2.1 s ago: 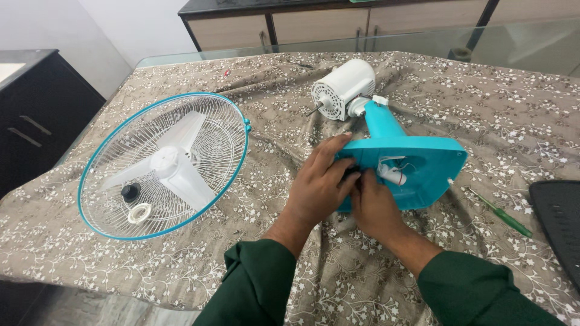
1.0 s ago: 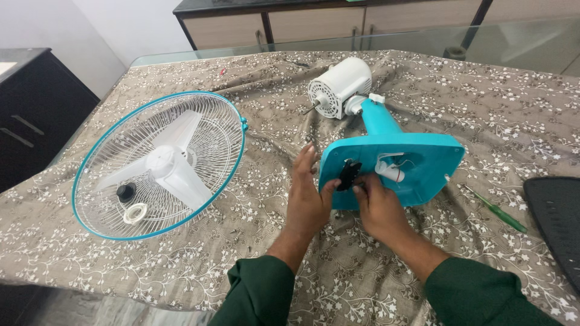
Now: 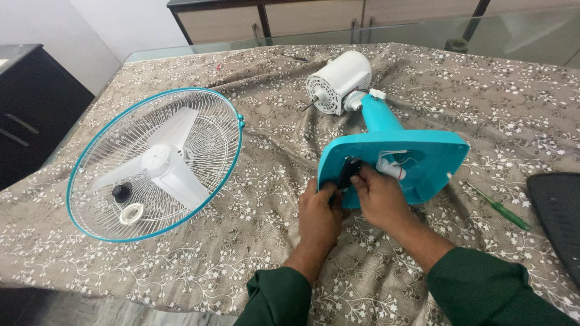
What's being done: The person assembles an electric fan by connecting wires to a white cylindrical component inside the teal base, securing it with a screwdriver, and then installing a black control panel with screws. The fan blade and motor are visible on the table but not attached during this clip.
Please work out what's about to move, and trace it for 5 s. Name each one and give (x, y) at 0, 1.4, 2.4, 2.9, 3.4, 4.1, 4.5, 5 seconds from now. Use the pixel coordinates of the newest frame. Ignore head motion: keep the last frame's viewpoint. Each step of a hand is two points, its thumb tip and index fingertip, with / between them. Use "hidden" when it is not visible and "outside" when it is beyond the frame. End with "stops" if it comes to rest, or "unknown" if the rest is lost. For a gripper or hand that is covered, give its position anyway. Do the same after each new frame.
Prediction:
small metal screw: hidden hidden hidden hidden hidden hidden (376, 242) (369, 213)
small metal screw: hidden hidden hidden hidden hidden hidden (350, 248) (334, 215)
left hand: (338, 196)/(338, 190) (343, 204)/(339, 188) (347, 199)/(344, 191) (326, 221)/(328, 213) (337, 218)/(329, 218) (342, 243)/(351, 243) (347, 250)/(350, 241) (330, 220)/(332, 216)
right hand: (352, 177)/(353, 174) (354, 177)/(359, 177) (359, 182)/(361, 174) (399, 205)/(365, 218) (388, 240)/(364, 219) (398, 239)/(392, 239) (388, 242)/(379, 237) (379, 218)/(373, 213)

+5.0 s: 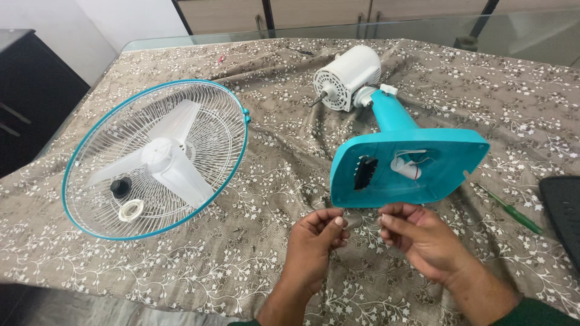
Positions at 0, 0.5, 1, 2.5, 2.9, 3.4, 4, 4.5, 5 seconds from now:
small metal screw: (380, 214) (374, 167) (370, 162) (370, 159) (371, 159) (371, 159) (371, 162) (374, 160) hidden
small metal screw: (343, 216) (344, 196) (341, 196) (323, 181) (321, 193) hidden hidden hidden hidden
left hand: (340, 221)/(342, 216) (341, 201)/(340, 194) (339, 200)/(338, 194) (315, 184)/(323, 179) (318, 195)/(323, 190) (328, 184)/(314, 159) (368, 162)/(360, 132) stops
right hand: (390, 219)/(383, 213) (375, 174)/(378, 168) (371, 167)/(375, 163) (368, 163)/(379, 161) (369, 163)/(377, 160) (369, 163)/(379, 161) (375, 164)/(379, 160) (379, 164)/(381, 158) (452, 188)/(458, 181)

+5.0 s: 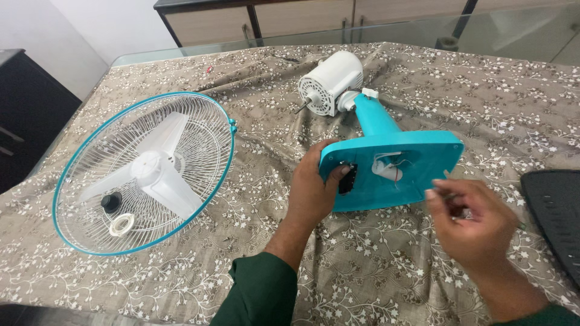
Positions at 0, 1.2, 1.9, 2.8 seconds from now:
green-handled screwdriver: hidden (471, 194) (377, 202) (376, 201)
right hand: (432, 191)/(437, 183) (463, 203)/(483, 193) (376, 208)/(378, 192) (374, 206)/(377, 188)

